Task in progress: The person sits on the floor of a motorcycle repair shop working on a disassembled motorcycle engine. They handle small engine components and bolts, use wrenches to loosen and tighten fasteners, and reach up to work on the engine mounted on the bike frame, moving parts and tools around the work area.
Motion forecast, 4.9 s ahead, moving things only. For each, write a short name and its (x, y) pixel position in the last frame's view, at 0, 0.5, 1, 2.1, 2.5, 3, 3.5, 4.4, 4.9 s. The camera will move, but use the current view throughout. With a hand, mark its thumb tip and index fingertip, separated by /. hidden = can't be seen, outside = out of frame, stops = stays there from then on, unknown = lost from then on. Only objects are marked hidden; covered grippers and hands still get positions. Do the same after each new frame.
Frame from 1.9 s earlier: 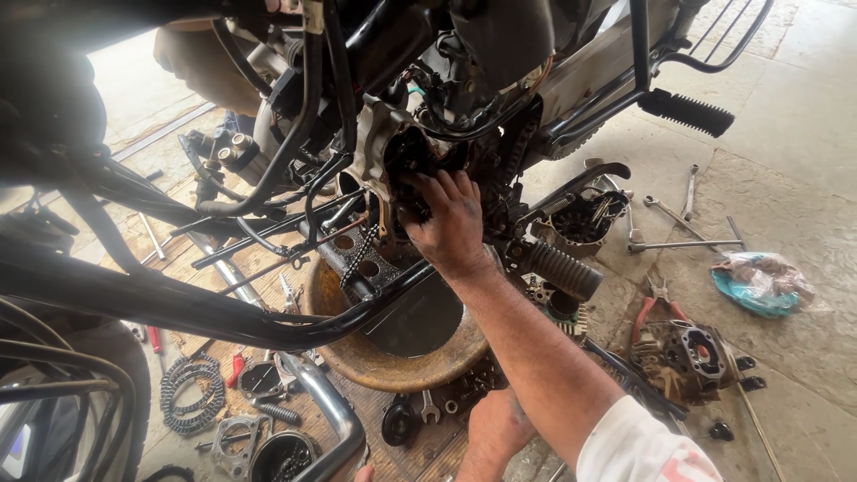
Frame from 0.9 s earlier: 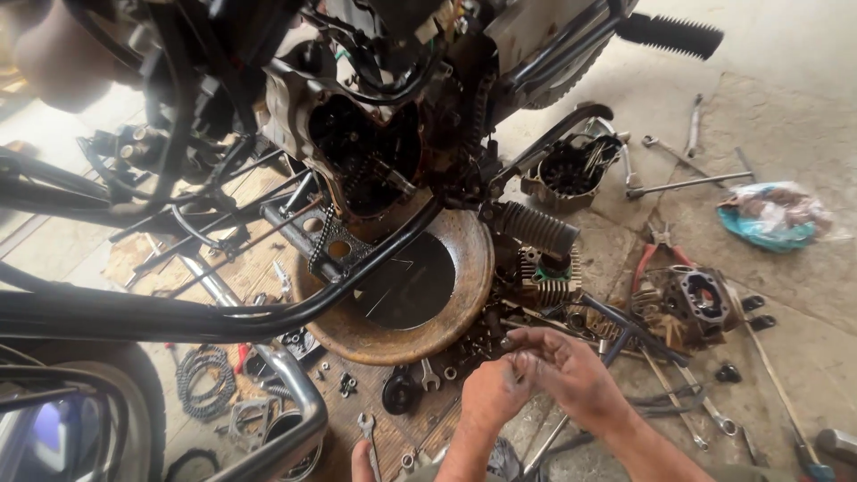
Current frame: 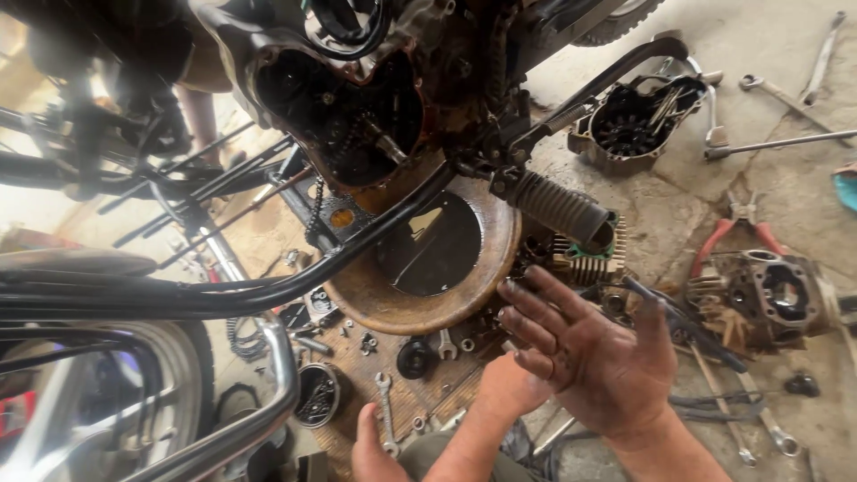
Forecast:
left hand: (559, 370)/(551, 358) (554, 383)/(535, 362) (549, 384)/(529, 367) (558, 388)/(549, 373) (562, 380)/(555, 365) (560, 376)/(553, 345) (555, 374)/(549, 340) (539, 396)/(530, 356) unknown
right hand: (650, 292)/(529, 278) (550, 346)/(506, 291) (509, 373)/(493, 306) (676, 307)/(532, 268) (668, 294)/(529, 268) (648, 290)/(517, 273) (634, 291)/(502, 278) (510, 338)/(475, 323) (450, 403)/(449, 354)

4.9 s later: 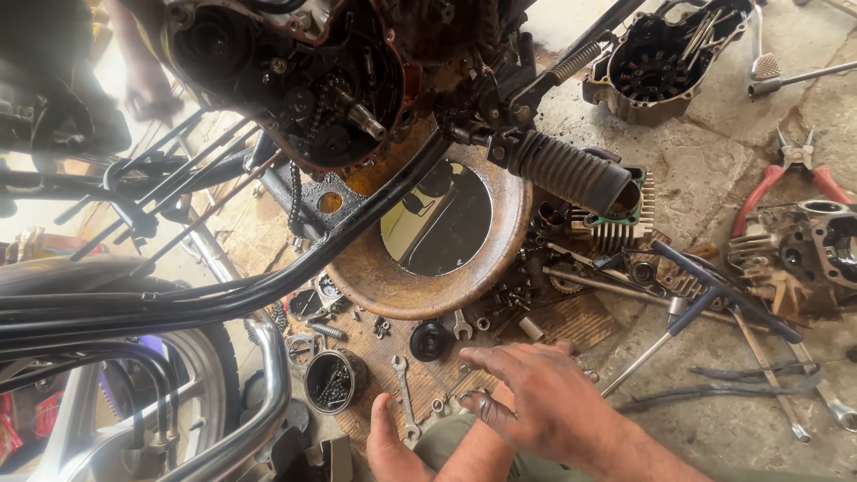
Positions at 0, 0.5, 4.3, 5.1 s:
right hand: (471, 404)/(469, 350) (472, 409)/(468, 355) (468, 411)/(470, 362) (526, 344)/(532, 296)

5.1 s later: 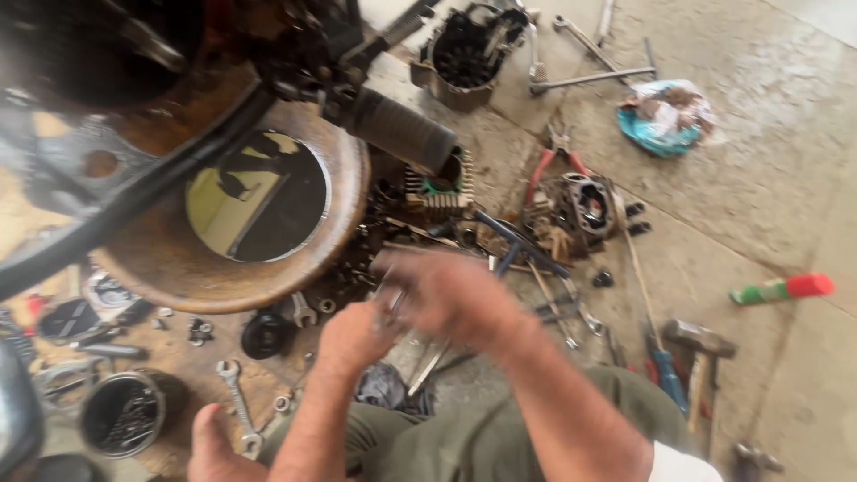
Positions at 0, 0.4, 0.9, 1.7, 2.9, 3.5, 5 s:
long silver ring spanner: hidden hidden hidden hidden hidden (242, 432) (336, 278)
left hand: (401, 324)/(383, 314) (420, 318)/(393, 292) (422, 335)/(394, 326) (427, 344)/(406, 334) (434, 342)/(411, 332) (278, 371)/(272, 374) (263, 288)/(262, 269)
right hand: (385, 306)/(384, 263) (676, 203)/(676, 175) (543, 211)/(550, 207) (474, 240)/(482, 232) (427, 271)/(437, 258) (425, 273)/(439, 258) (382, 291)/(387, 284)

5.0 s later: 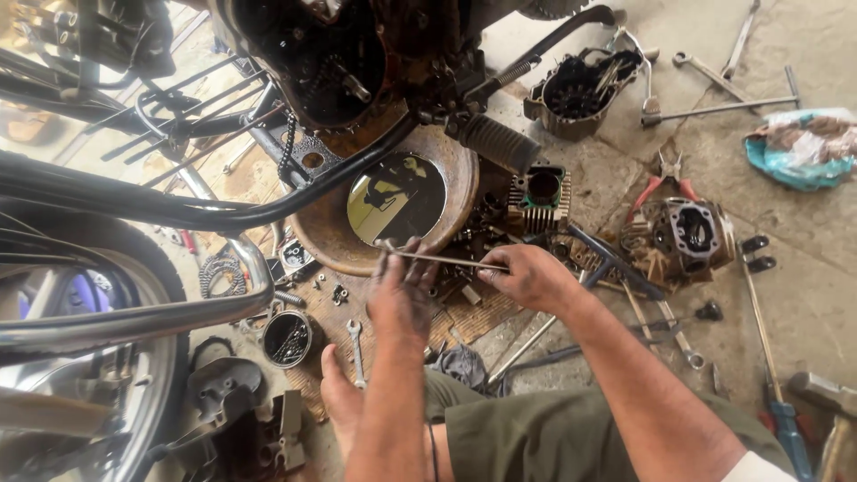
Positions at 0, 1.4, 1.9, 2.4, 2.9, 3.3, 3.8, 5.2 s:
long silver ring spanner: (446, 260) (438, 139) (452, 143) (451, 135) (445, 145) (447, 148) (449, 150) (443, 148)
left hand: (393, 255)/(395, 243) (381, 159)/(385, 126) (393, 157)/(397, 146) (139, 296)/(108, 267) (166, 299)/(44, 300) (150, 269)/(60, 297) (130, 251)/(81, 283) (392, 144)/(386, 140)
right hand: (480, 276)/(485, 275) (468, 151)/(479, 151) (458, 146)/(483, 138) (467, 140)/(475, 142) (451, 151)/(475, 140) (458, 154)/(473, 161) (458, 165)/(470, 167) (464, 162)/(476, 158)

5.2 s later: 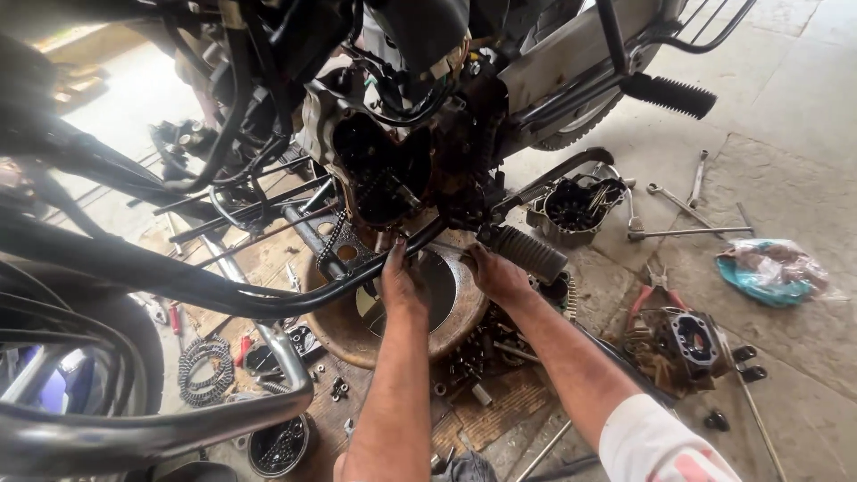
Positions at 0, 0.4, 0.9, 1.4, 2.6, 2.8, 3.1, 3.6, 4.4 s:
long silver ring spanner: (445, 248) (439, 262) (442, 254) (438, 234) (503, 396) (494, 399) (492, 396) (494, 396) (592, 291)
left hand: (402, 243)/(394, 239) (406, 248)/(395, 244) (410, 260)/(390, 236) (401, 245)/(394, 228) (382, 222)/(390, 219) (379, 229)/(381, 226) (394, 224)/(391, 220) (395, 230)/(393, 228) (499, 388)/(501, 368)
right hand: (462, 261)/(471, 257) (474, 298)/(465, 280) (463, 269)/(463, 266) (452, 241)/(459, 237) (540, 433)/(531, 418) (529, 427)/(517, 408) (525, 424)/(521, 402) (524, 424)/(523, 405) (618, 328)/(621, 320)

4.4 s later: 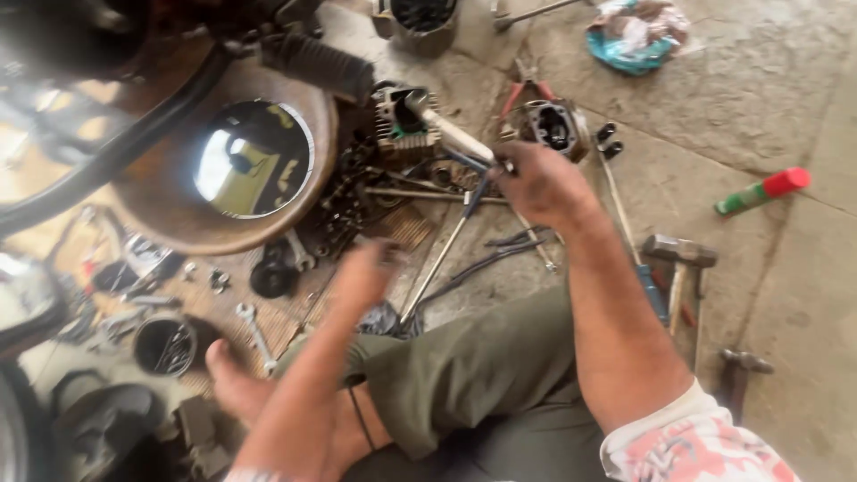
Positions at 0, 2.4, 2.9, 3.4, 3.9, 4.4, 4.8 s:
long silver ring spanner: (458, 137) (447, 143) (400, 217) (312, 157) (315, 124) (311, 135) (307, 145)
right hand: (490, 174)/(495, 163) (466, 185)/(471, 183) (425, 242)/(433, 233) (420, 250)/(417, 210) (424, 246)/(421, 211) (428, 242)/(424, 214) (430, 238)/(426, 212)

